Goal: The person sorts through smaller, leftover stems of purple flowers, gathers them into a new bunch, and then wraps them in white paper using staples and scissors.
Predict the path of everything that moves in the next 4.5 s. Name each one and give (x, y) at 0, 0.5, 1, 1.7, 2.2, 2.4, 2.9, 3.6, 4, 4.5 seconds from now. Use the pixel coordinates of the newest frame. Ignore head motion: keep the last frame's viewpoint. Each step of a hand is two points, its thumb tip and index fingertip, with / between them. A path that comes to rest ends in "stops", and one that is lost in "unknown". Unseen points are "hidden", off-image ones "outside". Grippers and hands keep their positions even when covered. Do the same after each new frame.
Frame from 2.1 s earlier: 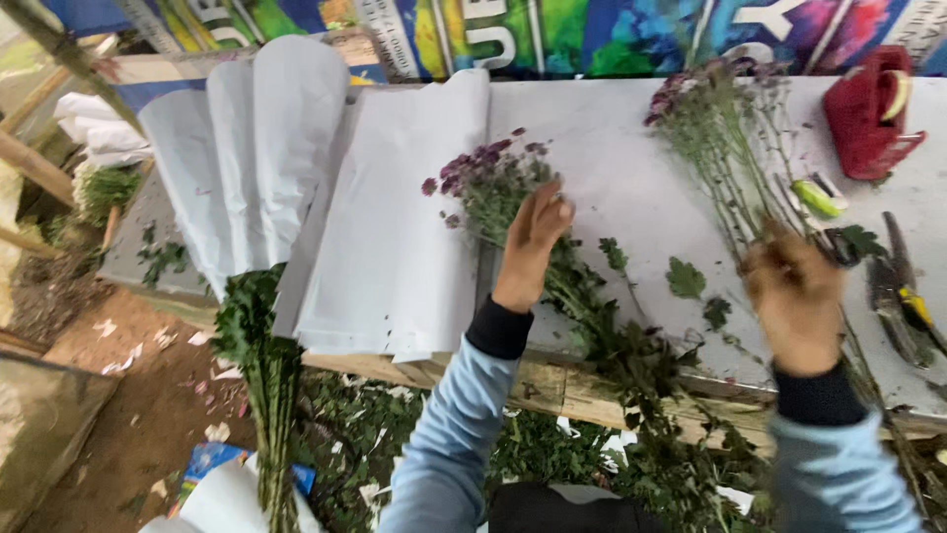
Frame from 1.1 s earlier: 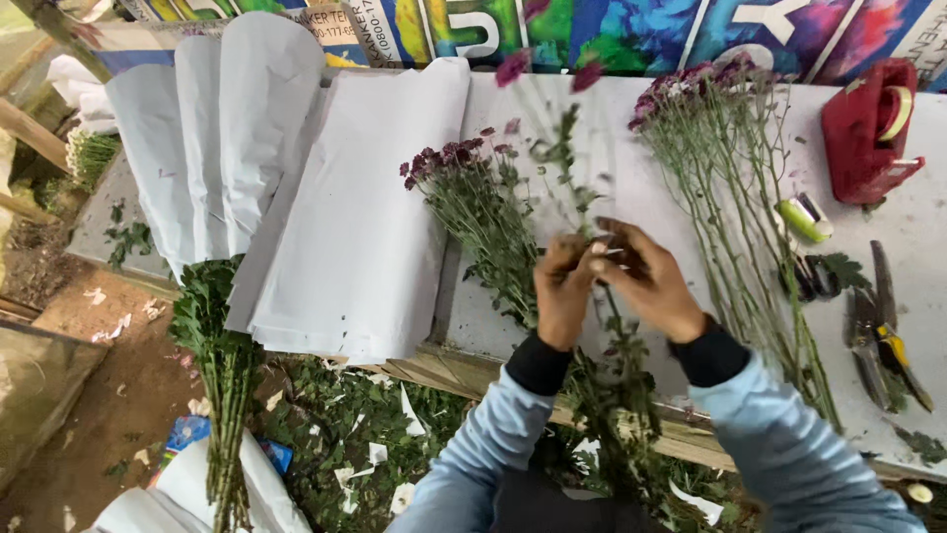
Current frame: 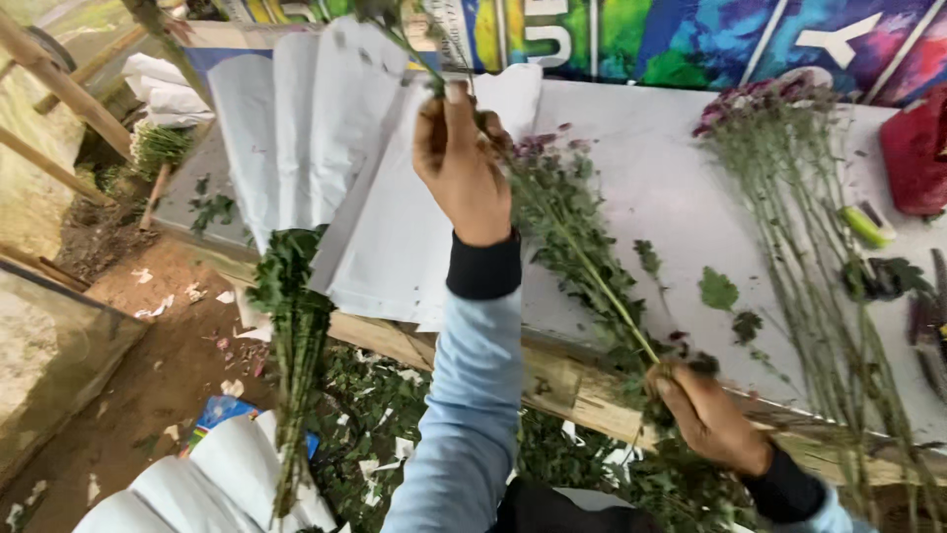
purple flower stem: (533, 200) (460, 277) (506, 327) (539, 316) (567, 306) (569, 312) (544, 304) (530, 297) (534, 286) (509, 283)
left hand: (455, 108)/(464, 149) (464, 295)/(463, 304) (493, 369)/(486, 386) (527, 354)/(508, 372) (534, 355)/(527, 371) (540, 359)/(539, 368) (530, 355)/(534, 366) (516, 329)/(527, 337) (535, 327)/(543, 334) (498, 307)/(515, 313)
right hand: (652, 387)/(641, 404) (520, 433)/(524, 388) (523, 351)/(526, 338) (545, 323)/(542, 329) (557, 335)/(557, 332) (589, 328)/(620, 283) (594, 343)/(593, 344) (532, 348)/(535, 343) (523, 343)/(529, 351) (555, 374)/(547, 374)

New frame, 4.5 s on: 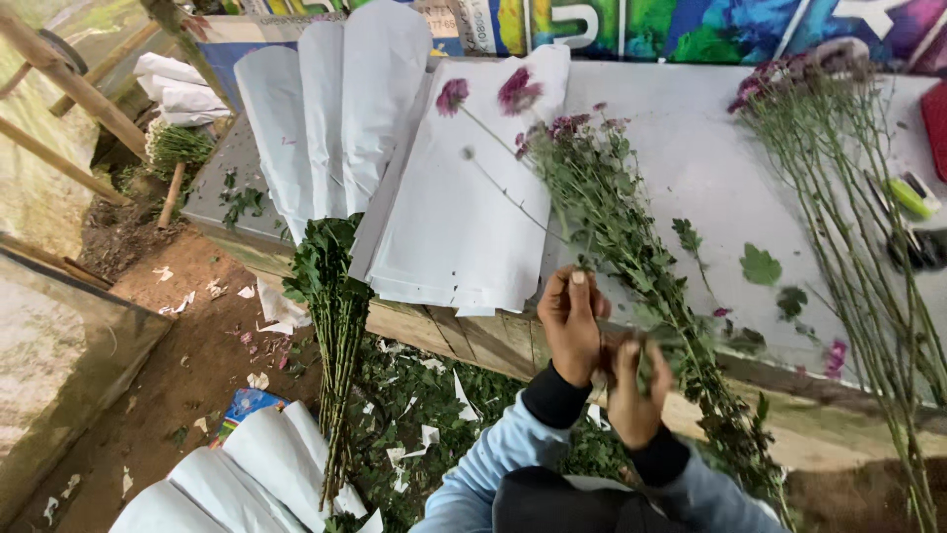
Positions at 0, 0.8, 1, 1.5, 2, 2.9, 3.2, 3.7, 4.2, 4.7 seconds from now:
purple flower stem: (577, 255) (581, 214) (620, 189) (902, 241) hidden hidden hidden hidden hidden hidden
purple flower stem: hidden hidden hidden hidden (766, 217) (858, 184) (902, 159) (714, 216) (459, 303) (462, 344)
leafy bunch of purple flowers: (651, 281) (651, 281) (651, 281) (646, 251) (716, 219) (673, 248) (692, 275) stops
left hand: (571, 279)/(589, 283) (587, 233)/(600, 247) (610, 170)/(600, 202) (639, 222)/(589, 209) (723, 195)/(696, 182) (750, 220)/(735, 209) (775, 208)/(776, 193) (705, 248)/(721, 216) (472, 330)/(479, 300) (467, 359)/(494, 330)
right hand: (623, 346)/(613, 346) (611, 331)/(628, 311) (691, 357)/(694, 326) (905, 281)/(914, 251) (767, 280)/(777, 262) (839, 199)/(836, 184) (883, 169)/(900, 174) (758, 258)/(768, 225) (492, 360)/(509, 311) (580, 395)/(553, 428)

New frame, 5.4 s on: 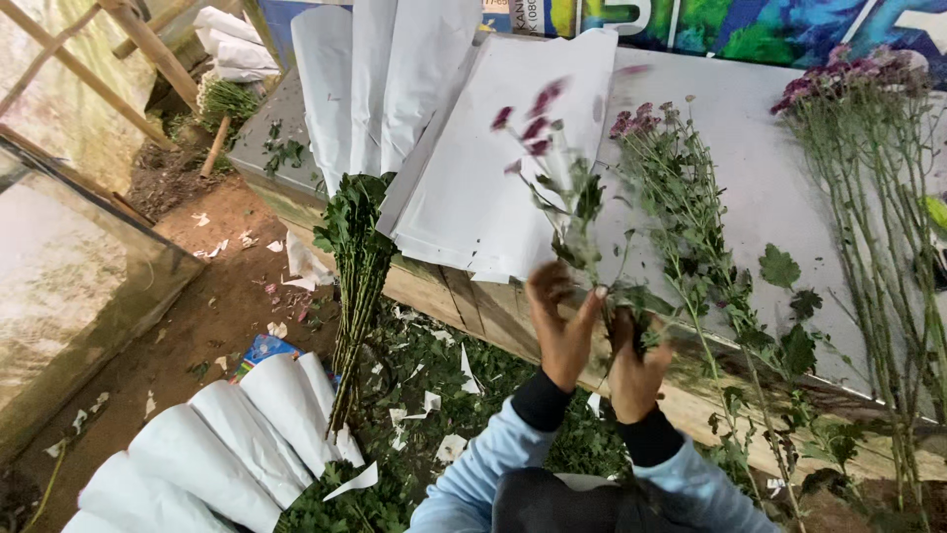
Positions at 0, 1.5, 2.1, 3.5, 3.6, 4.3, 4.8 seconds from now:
purple flower stem: (592, 266) (626, 231) (654, 268) (698, 303) (696, 307) (654, 290) (663, 280)
left hand: (599, 290)/(555, 270) (615, 265)/(615, 267) (639, 296)/(645, 314) (681, 340)/(669, 354) (678, 337)/(663, 353) (651, 332)/(646, 337) (662, 327)/(641, 332)
right hand: (630, 329)/(631, 316) (652, 337)/(654, 307) (646, 381)/(652, 360) (736, 278)/(736, 262) (728, 290)/(722, 288) (786, 335)/(788, 318) (681, 298)/(679, 296)

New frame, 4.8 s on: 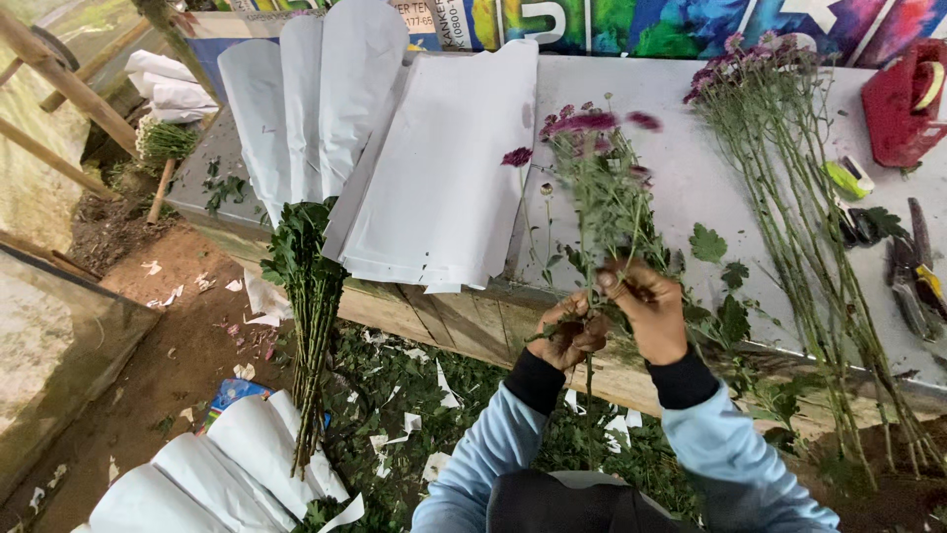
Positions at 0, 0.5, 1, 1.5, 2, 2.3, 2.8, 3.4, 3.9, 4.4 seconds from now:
purple flower stem: (589, 266) (604, 269) (612, 255) (623, 252) (620, 248) (635, 237) (624, 258) (611, 264) (587, 265) (602, 257)
left hand: (596, 312)/(578, 319) (596, 304)/(593, 283) (590, 277)/(601, 268) (596, 274)/(609, 265) (595, 264)/(608, 275) (612, 282)/(619, 278) (646, 255)/(633, 242) (621, 219)/(640, 210) (582, 204)/(610, 203) (614, 200)/(623, 188)
right hand: (603, 282)/(603, 280) (621, 295)/(612, 295) (624, 295)/(624, 282) (627, 276)/(623, 280) (646, 261)/(655, 245) (657, 236)/(672, 241) (626, 272)/(621, 272) (605, 290)/(601, 286) (619, 303)/(615, 297) (601, 255)/(603, 257)

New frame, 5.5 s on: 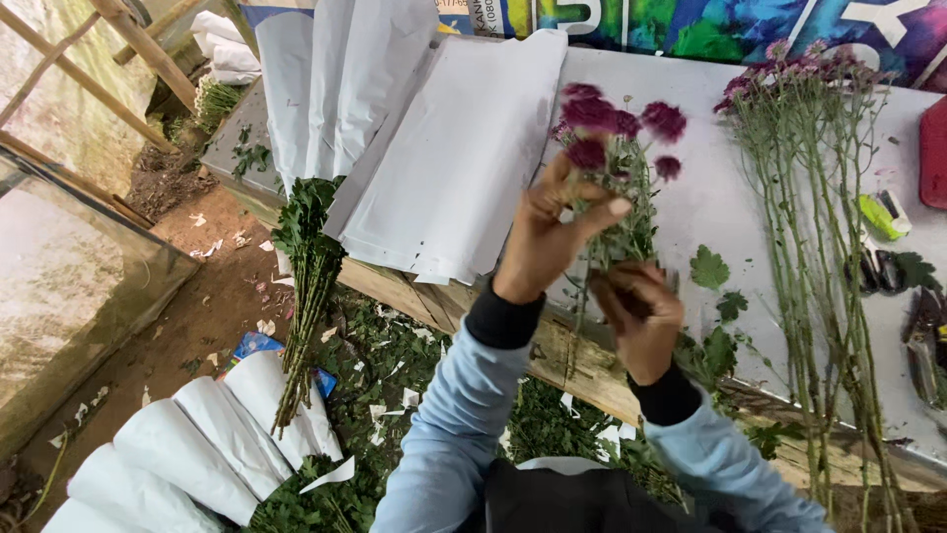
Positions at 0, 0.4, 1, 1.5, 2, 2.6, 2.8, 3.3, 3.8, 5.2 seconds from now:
purple flower stem: (592, 244) (643, 245) (573, 136) (536, 92) (681, 150) (817, 252) hidden hidden hidden hidden
purple flower stem: hidden hidden hidden hidden hidden (613, 207) (616, 182) (590, 230) (634, 199) (629, 253)
leafy bunch of purple flowers: (639, 252) (639, 252) (639, 252) (639, 252) (639, 252) (640, 264) (656, 237) (681, 231) (717, 276) (717, 276)
left hand: (627, 211)/(618, 228) (669, 180)/(668, 215) (544, 7)/(565, 38) outside outside (621, 211)/(607, 197) (633, 192)/(618, 179) (605, 239)/(584, 219) (623, 228)/(624, 230) (623, 252)/(636, 263)
right hand: (613, 277)/(605, 283) (634, 242)/(614, 230) (583, 233)/(565, 241) (545, 153)/(521, 162) (681, 264)/(676, 256) (843, 303)/(878, 283) (699, 244)/(718, 220) (699, 221)/(712, 199) (643, 188)/(634, 191) (629, 284)/(620, 279)

